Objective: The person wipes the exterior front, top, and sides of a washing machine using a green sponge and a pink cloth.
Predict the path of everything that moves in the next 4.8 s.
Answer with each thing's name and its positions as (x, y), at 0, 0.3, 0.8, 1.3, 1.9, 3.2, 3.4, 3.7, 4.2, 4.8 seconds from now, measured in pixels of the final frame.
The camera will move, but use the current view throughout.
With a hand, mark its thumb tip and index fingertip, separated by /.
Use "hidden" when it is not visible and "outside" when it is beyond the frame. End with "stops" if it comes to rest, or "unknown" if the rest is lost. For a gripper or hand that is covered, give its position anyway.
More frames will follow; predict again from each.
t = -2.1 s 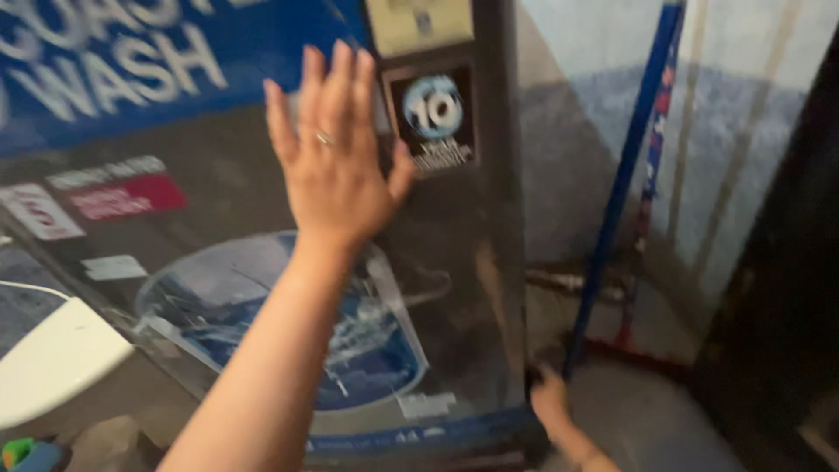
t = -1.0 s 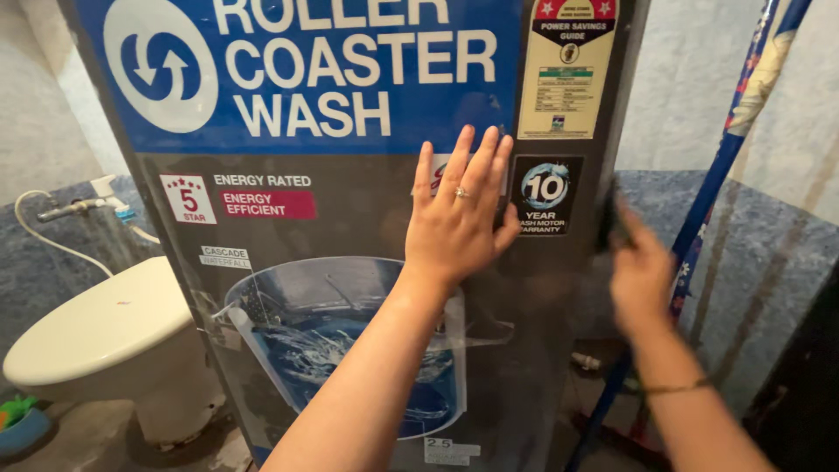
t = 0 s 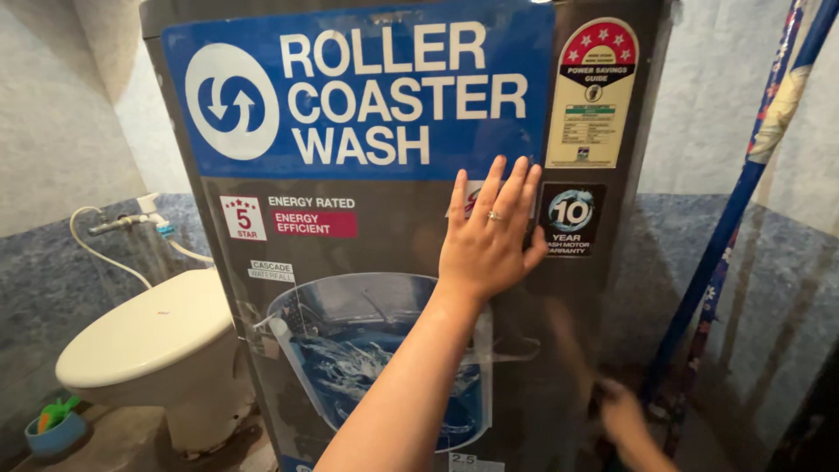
green sponge: (596, 396) (620, 303) (590, 464) (633, 217) (636, 137) (603, 98) (478, 291) (411, 215) (282, 264) (163, 108)
left hand: (535, 225)/(533, 169) (535, 225)/(532, 169) (539, 225)/(537, 166) (536, 229)/(533, 170) (541, 227)/(538, 167) (534, 236)/(537, 178) (430, 252)/(427, 212) (292, 251)/(254, 218) (285, 255)/(228, 230) (292, 258)/(238, 232)
right hand: (601, 376)/(591, 364) (626, 302)/(619, 286) (605, 410)/(593, 407) (662, 259)/(641, 217) (662, 197)/(629, 144) (604, 151)/(565, 106) (506, 332)/(479, 304) (450, 256)/(421, 235) (327, 278)/(298, 263) (195, 146)/(187, 145)

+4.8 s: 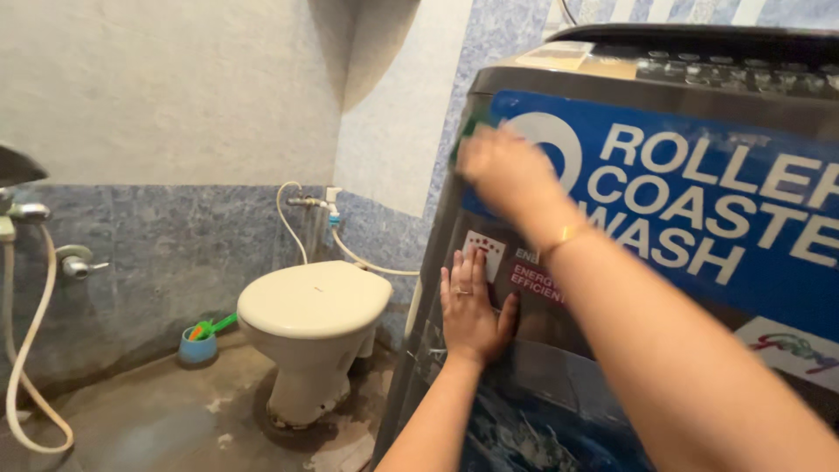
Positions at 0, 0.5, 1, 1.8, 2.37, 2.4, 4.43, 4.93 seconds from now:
green sponge: (469, 134) (502, 89) (559, 327) (448, 181) (461, 147) (445, 182) (431, 286) (702, 354)
left hand: (515, 296)/(477, 254) (518, 292)/(479, 249) (515, 281)/(482, 241) (450, 187)/(445, 180) (464, 167)/(458, 146) (451, 193)/(445, 177) (441, 311)/(441, 278) (652, 396)/(716, 401)
right hand: (479, 171)/(468, 167) (514, 126)/(519, 121) (580, 363)/(553, 324) (824, 140)/(815, 151) (820, 134)/(819, 150) (827, 132)/(838, 138) unknown

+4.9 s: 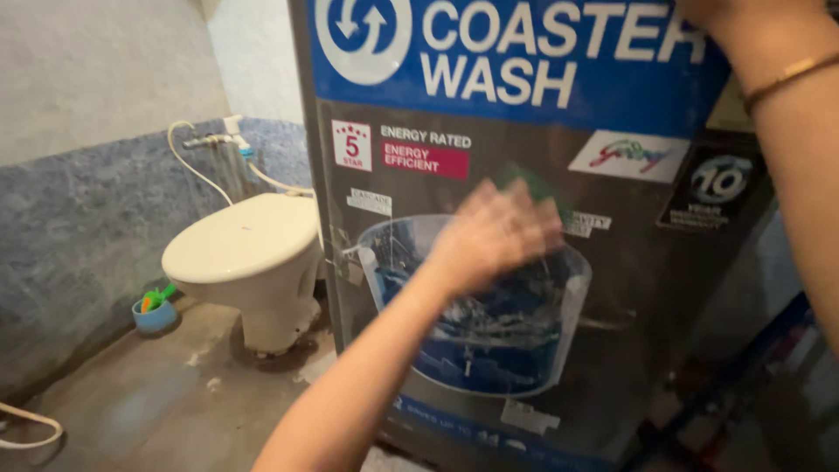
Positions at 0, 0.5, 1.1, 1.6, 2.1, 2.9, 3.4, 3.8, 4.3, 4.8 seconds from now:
green sponge: (540, 197) (445, 165) (492, 224) (326, 237) (457, 262) (528, 357) (507, 287) (418, 239) (474, 354) (472, 342)
left hand: (508, 245)/(552, 233) (459, 208)/(479, 173) (490, 270)/(515, 251) (347, 257)/(334, 228) (456, 294)/(476, 272) (517, 385)/(544, 372) (505, 327)/(520, 309) (426, 277)/(444, 251) (474, 387)/(495, 370) (462, 369)/(489, 356)

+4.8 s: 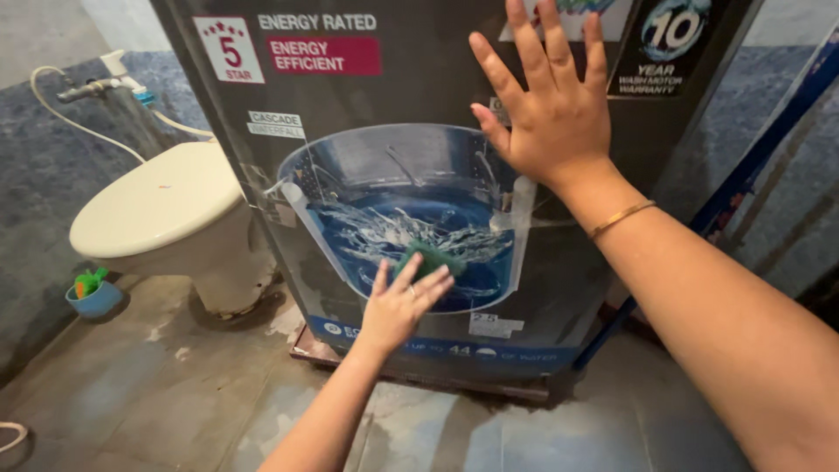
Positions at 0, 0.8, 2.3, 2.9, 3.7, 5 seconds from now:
green sponge: (430, 265) (558, 229) (450, 331) (349, 306) (485, 294) (428, 68)
left hand: (423, 294)/(450, 276) (537, 275)/(564, 254) (421, 361)/(424, 347) (346, 339)/(361, 317) (462, 322)/(484, 308) (442, 127)/(448, 86)
right hand: (477, 103)/(476, 34) (488, 102)/(494, 54) (489, 101)/(495, 61) (487, 107)/(482, 43) (476, 107)/(475, 40) (474, 119)/(476, 48)

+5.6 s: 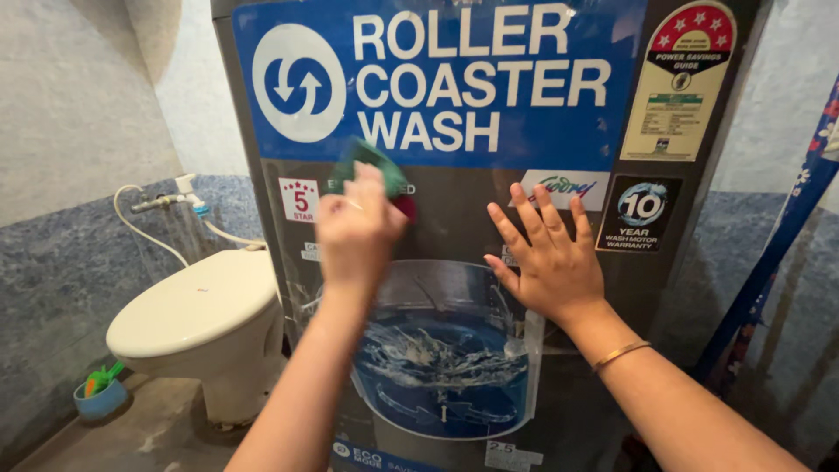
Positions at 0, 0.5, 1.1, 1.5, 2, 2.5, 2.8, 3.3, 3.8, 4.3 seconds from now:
green sponge: (371, 173) (350, 153) (314, 132) (440, 358) (416, 223) (409, 257) (352, 171) (468, 348) (565, 419) (640, 265)
left hand: (385, 206)/(374, 175) (365, 182)/(358, 154) (338, 168)/(337, 140) (421, 373)/(445, 353) (419, 259)/(427, 232) (406, 282)/(418, 259) (369, 208)/(365, 177) (457, 371)/(458, 351) (524, 418)/(521, 382) (447, 350)/(415, 267)
right hand: (488, 256)/(493, 206) (488, 253)/(492, 203) (489, 252)/(490, 204) (489, 252)/(492, 205) (488, 253)/(490, 206) (488, 252)/(489, 206) (489, 253)/(490, 206) (501, 264)/(502, 218) (574, 428)/(580, 399) (644, 294)/(617, 269)

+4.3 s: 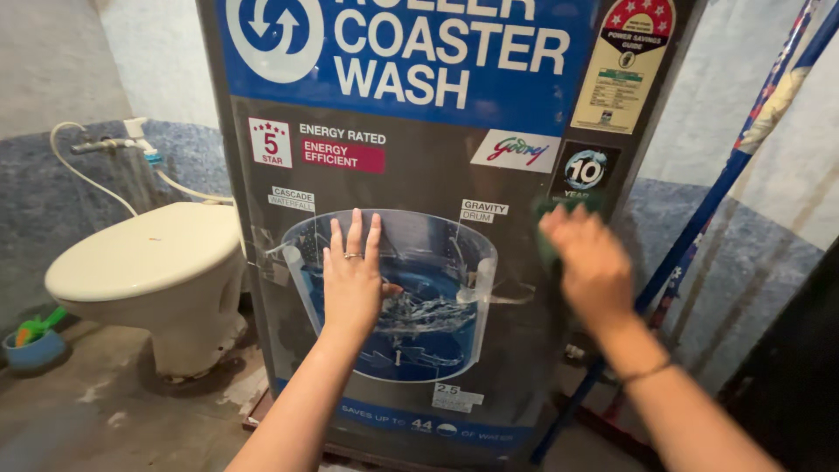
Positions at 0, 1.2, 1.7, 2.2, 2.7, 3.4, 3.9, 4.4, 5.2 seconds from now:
green sponge: (566, 220) (527, 181) (514, 184) (480, 300) (559, 242) (575, 216) (557, 258) (500, 241) (498, 170)
right hand: (567, 245)/(548, 222) (524, 212)/(506, 195) (524, 223)/(501, 209) (499, 324)/(479, 310) (574, 263)/(544, 235) (582, 235)/(557, 207) (565, 278)/(537, 247) (521, 273)/(499, 257) (510, 207)/(481, 184)

